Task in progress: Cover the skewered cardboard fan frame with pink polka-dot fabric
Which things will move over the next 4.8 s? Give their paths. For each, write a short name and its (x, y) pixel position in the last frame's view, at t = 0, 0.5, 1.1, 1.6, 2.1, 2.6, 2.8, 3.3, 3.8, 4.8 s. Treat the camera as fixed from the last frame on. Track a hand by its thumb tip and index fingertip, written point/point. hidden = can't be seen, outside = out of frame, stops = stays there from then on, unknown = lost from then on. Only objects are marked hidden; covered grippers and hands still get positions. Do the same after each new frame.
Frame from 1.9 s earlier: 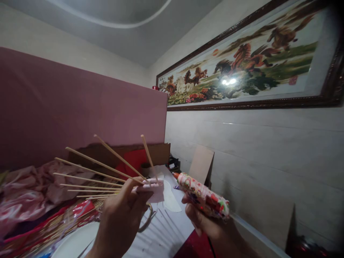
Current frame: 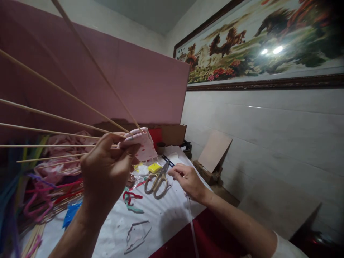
pink polka-dot fan frame with skewers: (140, 145) (141, 146) (137, 144) (132, 140) (129, 140) (133, 141) (135, 142) (145, 149) (150, 154) (153, 157)
short wooden stick: hidden hidden hidden hidden hidden hidden (173, 145) (174, 138) (171, 140) (169, 134)
left hand: (137, 145)/(132, 139) (138, 147)/(133, 142) (134, 145)/(128, 139) (130, 143)/(122, 136) (128, 143)/(121, 137) (131, 144)/(127, 138) (134, 144)/(130, 139) (142, 151)/(140, 148) (148, 156)/(147, 154) (150, 157)/(149, 154)
right hand: (169, 170)/(169, 178) (154, 179)/(153, 198) (222, 157)/(222, 164) (170, 152)/(172, 152) (171, 155)/(172, 153) (174, 154)/(175, 152) (174, 149)/(175, 148) (181, 140)/(181, 141) (185, 142)/(178, 141) (171, 128)/(174, 125)

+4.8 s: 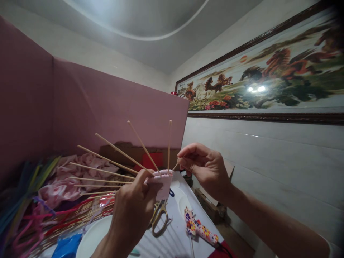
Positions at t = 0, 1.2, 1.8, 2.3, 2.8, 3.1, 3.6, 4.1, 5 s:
pink polka-dot fan frame with skewers: (160, 184) (163, 192) (163, 189) (159, 186) (159, 185) (159, 184) (163, 185) (162, 184) (140, 171)
short wooden stick: (176, 166) (162, 169) (165, 166) (178, 167) (173, 170) (176, 168) (178, 168) (178, 170) (176, 173)
left hand: (157, 184)/(156, 181) (160, 189)/(160, 187) (158, 187)/(157, 187) (156, 185)/(155, 182) (156, 184)/(156, 182) (158, 182)/(157, 180) (161, 178)/(155, 178) (158, 176)/(152, 176) (138, 167)/(130, 164)
right hand: (178, 161)/(180, 159) (163, 167)/(160, 164) (162, 156)/(164, 153) (183, 160)/(187, 161) (180, 164)/(183, 164) (184, 162)/(187, 164) (185, 165)/(187, 167) (186, 171)/(190, 172) (177, 170)/(179, 172)

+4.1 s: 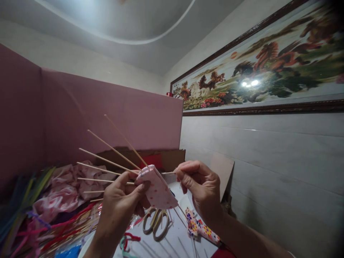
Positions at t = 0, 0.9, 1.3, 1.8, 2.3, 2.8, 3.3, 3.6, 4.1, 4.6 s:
pink polka-dot fan frame with skewers: (155, 188) (132, 176) (128, 175) (129, 174) (139, 178) (148, 183) (146, 182) (145, 182) (144, 181) (156, 187)
short wooden stick: (169, 173) (174, 175) (169, 182) (171, 181) (173, 179) (180, 179) (176, 179) (168, 174) hidden hidden
left hand: (150, 180)/(146, 180) (129, 172)/(121, 170) (126, 172)/(117, 168) (126, 172)/(118, 170) (138, 174)/(130, 173) (148, 179)/(142, 178) (145, 179)/(139, 177) (144, 178)/(138, 175) (143, 177)/(137, 175) (156, 189)/(153, 181)
right hand: (178, 172)/(182, 174) (175, 171)/(177, 173) (173, 179)/(174, 179) unknown

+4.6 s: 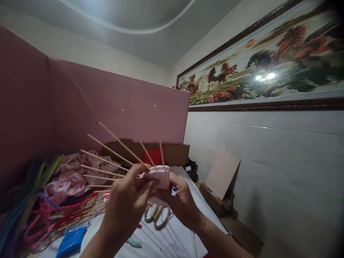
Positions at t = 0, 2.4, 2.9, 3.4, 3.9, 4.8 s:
pink polka-dot fan frame with skewers: (157, 179) (180, 182) stops
right hand: (154, 193)/(152, 178) (185, 185)/(186, 182) (183, 186)/(184, 182) (185, 185)/(186, 180) (182, 187)/(183, 181) (182, 186)/(185, 179)

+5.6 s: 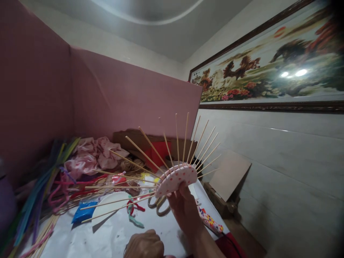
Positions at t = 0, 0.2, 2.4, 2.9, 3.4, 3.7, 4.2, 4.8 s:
pink polka-dot fan frame with skewers: (176, 179) (174, 183) (159, 205) (166, 191) (171, 184) (170, 183) (167, 184) (160, 188)
right hand: (182, 181)/(179, 176) (180, 183)/(176, 178) (174, 199)/(160, 198) (177, 190)/(169, 187) (184, 186)/(177, 184) (182, 186)/(177, 182) (176, 186)/(174, 182) (164, 192)/(162, 195)

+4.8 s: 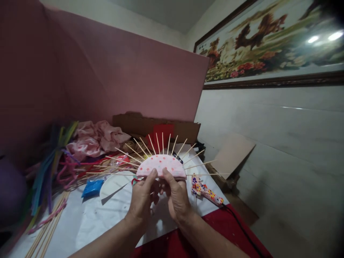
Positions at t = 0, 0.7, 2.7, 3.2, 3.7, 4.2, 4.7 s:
pink polka-dot fan frame with skewers: (161, 167) (166, 155) (180, 163) (184, 160) (187, 149) (189, 162) (189, 165)
left hand: (156, 169)/(158, 186) (162, 154)/(160, 163) (177, 169)/(181, 164) (177, 166)/(175, 160) (171, 169)/(178, 165) (169, 161)/(168, 159) (170, 166)/(168, 168)
right hand: (164, 170)/(163, 173) (169, 165)/(168, 162) (185, 166)/(187, 163) (189, 165)/(188, 159) (191, 156)/(191, 154) (183, 165)/(183, 160) (180, 168)/(179, 161)

